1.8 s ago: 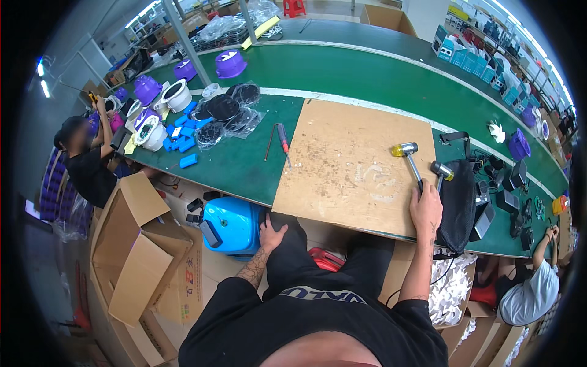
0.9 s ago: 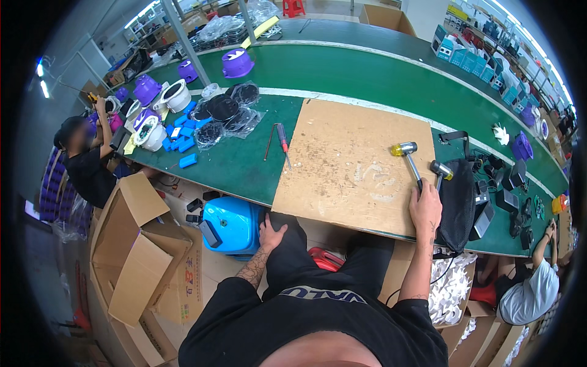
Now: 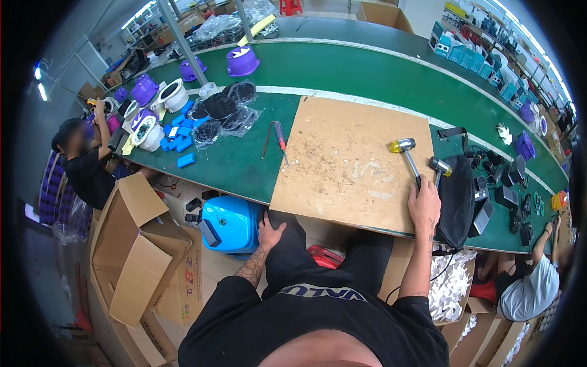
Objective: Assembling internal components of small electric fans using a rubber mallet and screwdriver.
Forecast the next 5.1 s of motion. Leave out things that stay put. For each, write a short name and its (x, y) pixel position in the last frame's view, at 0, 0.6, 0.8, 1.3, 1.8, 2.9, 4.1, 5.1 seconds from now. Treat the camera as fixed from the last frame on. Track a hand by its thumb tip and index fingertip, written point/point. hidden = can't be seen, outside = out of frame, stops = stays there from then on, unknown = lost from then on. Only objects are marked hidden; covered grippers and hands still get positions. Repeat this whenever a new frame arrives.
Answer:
yellow and black mallet: (409, 160) (409, 160) (409, 160) (409, 160) (409, 160) (409, 160) (413, 163) (418, 93)
red-handled screwdriver: (282, 142) (282, 142) (282, 142) (282, 142) (282, 142) hidden (323, 103) (360, 128)
purple fan housing: (242, 61) (242, 61) (242, 61) (259, 54) (276, 49) (353, 144) (357, 150) (357, 150)
white fan blade: (239, 52) (239, 52) (239, 52) (239, 52) (284, 28) hidden hidden hidden
left hand: (285, 224)/(264, 211) (248, 160)/(261, 161) (232, 71)/(236, 71) (239, 71)/(239, 71) (263, 61)/(263, 62) (307, 107)/(331, 121) (324, 103)/(320, 88) (361, 133)/(363, 120)
right hand: (415, 186)/(423, 176) (417, 187)/(424, 178) (419, 188)/(425, 178) (421, 193)/(426, 181) (419, 192)/(425, 180) (359, 161)/(377, 118) (420, 193)/(426, 191) (435, 142)/(438, 145)

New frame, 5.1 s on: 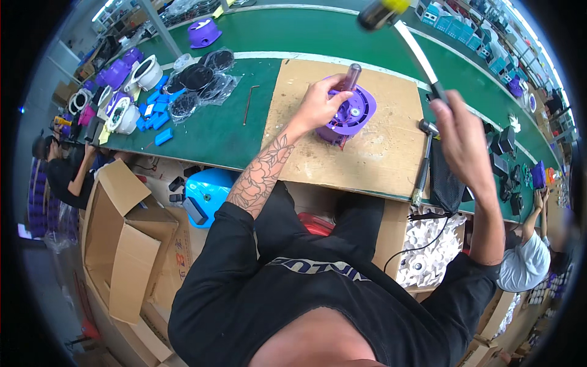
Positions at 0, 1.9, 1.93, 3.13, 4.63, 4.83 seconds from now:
yellow and black mallet: (415, 50) (400, 143) stops
red-handled screwdriver: (349, 87) (282, 97) stops
purple fan housing: (349, 112) (346, 108) (345, 109) (395, 104) (389, 43) (394, 47)
purple plastic ring: hidden hidden hidden (333, 105) (310, 77) (310, 77)
white fan blade: hidden hidden hidden (368, 111) (256, 65) (267, 46)
left hand: (350, 93)/(351, 80) (317, 149)/(321, 145) (320, 149)/(325, 145) (330, 115)/(318, 88) (230, 50)/(256, 51) (251, 28)/(268, 36)
right hand: (436, 101)/(436, 105) (346, 145)/(345, 103) (349, 145)/(348, 105) (397, 104)/(391, 105) (377, 53)/(385, 42) (373, 55)/(376, 39)

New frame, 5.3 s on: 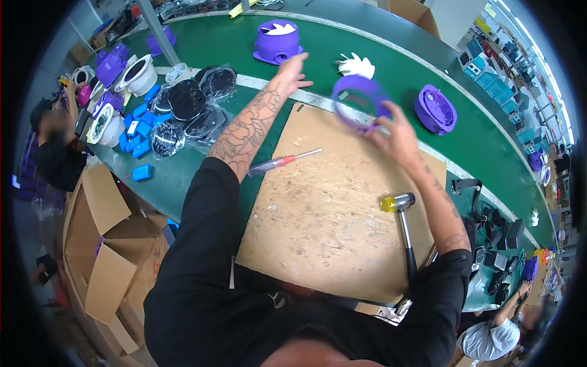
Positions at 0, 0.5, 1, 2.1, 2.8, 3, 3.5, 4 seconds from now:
red-handled screwdriver: (284, 161) (284, 161) (284, 161) (280, 157) (283, 204) (335, 222) (356, 221) hidden
purple fan housing: (278, 42) (284, 43) (283, 46) (353, 235) (356, 219) stops
purple plastic ring: (361, 103) (424, 109) stops
white fan blade: (280, 29) (287, 30) (256, 66) hidden hidden hidden hidden hidden
green circuit board: hidden hidden hidden (367, 214) (370, 184) (372, 190) (372, 190) hidden
left hand: (305, 51)/(298, 56) (261, 27)/(266, 37) (247, 31)/(289, 51) (277, 158)/(274, 148) (286, 196)/(288, 170) (334, 209)/(340, 163) (321, 208)/(333, 202) (346, 200)/(345, 197)
right hand: (371, 135)/(377, 124) (318, 46)/(325, 56) (308, 80)/(317, 41) (353, 220)/(370, 179) (393, 175)/(375, 152) (395, 169)/(391, 151) (413, 261)/(418, 248) (408, 265)/(414, 251)

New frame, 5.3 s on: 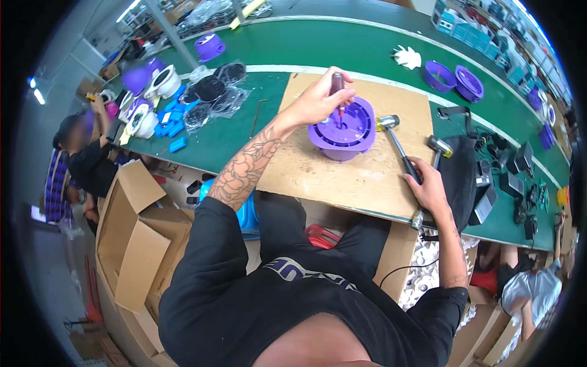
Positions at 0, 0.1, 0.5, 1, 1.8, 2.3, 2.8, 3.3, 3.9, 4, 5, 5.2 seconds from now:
yellow and black mallet: (397, 145) (397, 145) (397, 150) (392, 144) (386, 94) (392, 61) (426, 102) (390, 147) stops
red-handled screwdriver: (338, 95) (340, 100) (340, 101) (342, 107) (355, 102) (353, 102) (340, 93) (290, 120) (314, 130) stops
purple fan housing: (342, 128) (342, 128) (342, 128) (342, 128) (342, 128) (342, 128) (342, 128) (342, 128) (367, 119) (367, 119) (364, 114) (380, 108)
white fan blade: hidden hidden hidden hidden hidden hidden hidden hidden (347, 141) (346, 140) (336, 123) (323, 122)
purple plastic ring: hidden hidden hidden hidden hidden hidden hidden hidden (361, 161) (361, 161) (357, 152) (351, 131)
left hand: (351, 92)/(348, 84) (352, 98)/(351, 90) (354, 104)/(354, 100) (348, 116)/(351, 114) (361, 111)/(362, 107) (358, 112)/(358, 109) (349, 97)/(351, 98) (281, 109)/(285, 111) (358, 158)/(337, 105) (361, 158)/(338, 103) (351, 142)/(329, 97) (342, 138)/(319, 103)
right hand: (407, 175)/(410, 158) (408, 176)/(412, 159) (402, 174)/(400, 170) (394, 174)/(393, 174) (431, 147)/(433, 136) (442, 124)/(443, 110) (443, 150)/(448, 138) (358, 162)/(361, 124) (363, 137)/(377, 119) (364, 136)/(377, 119) (367, 121)/(368, 117) (380, 111)/(382, 107)

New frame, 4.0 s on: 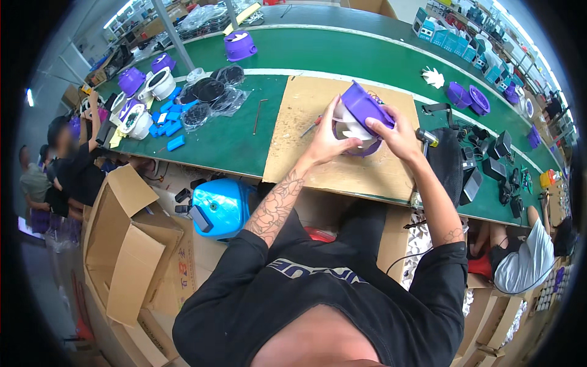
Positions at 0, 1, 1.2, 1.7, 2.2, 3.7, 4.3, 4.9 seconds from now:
yellow and black mallet: (392, 126) (392, 126) (392, 126) (392, 126) (392, 126) (392, 126) (392, 126) (409, 150)
red-handled screwdriver: (314, 125) (314, 125) (314, 125) (314, 125) (314, 125) (314, 125) (319, 109) (329, 83)
purple fan housing: (367, 108) (366, 103) (377, 98) (378, 71) (395, 61) (422, 69) stops
purple fan housing: (240, 45) (240, 45) (240, 45) (240, 45) (240, 45) (316, 54) (367, 141) (367, 141)
white fan blade: (350, 126) (341, 110) (329, 109) (298, 98) (313, 53) hidden (363, 63) (363, 63)
purple plastic ring: (361, 147) (359, 137) (352, 120) (349, 81) (384, 74) (417, 79) stops
left hand: (363, 142)/(338, 97) (352, 131)/(332, 91) (343, 127)/(321, 97) (287, 99)/(293, 92) (307, 53)/(305, 52) (285, 45)/(310, 57) (327, 110)/(317, 98) (342, 89)/(339, 67)
right hand: (366, 123)/(373, 110) (368, 109)/(366, 108) (378, 101)/(377, 100) (375, 78)/(389, 72) (388, 74)/(397, 62) (343, 88)/(336, 66) (380, 188)/(376, 180) (409, 155)/(419, 150)

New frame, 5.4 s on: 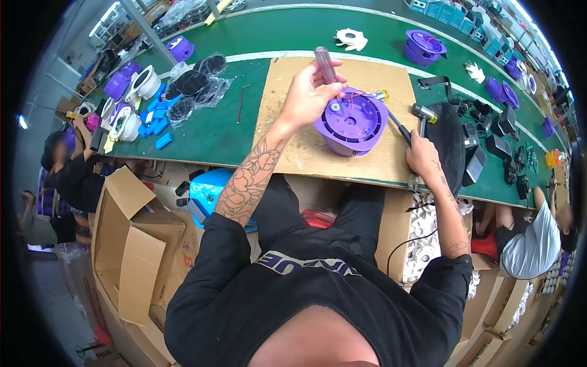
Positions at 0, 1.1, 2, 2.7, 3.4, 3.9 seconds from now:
yellow and black mallet: (398, 124) (406, 132) (407, 122) (419, 104) (494, 52) (440, 77)
red-handled screwdriver: (330, 78) hidden (358, 98) (358, 97) (362, 99) (330, 76)
left hand: (340, 85)/(339, 64) (374, 124)/(378, 109) (365, 110)/(366, 95) (361, 109)/(364, 95) (363, 111)/(366, 100) (340, 85)/(341, 74)
right hand: (414, 146)/(414, 140) (415, 155)/(420, 139) (417, 138)/(420, 131) (440, 158)/(443, 151) (473, 130)/(475, 119) (447, 131)/(451, 114)

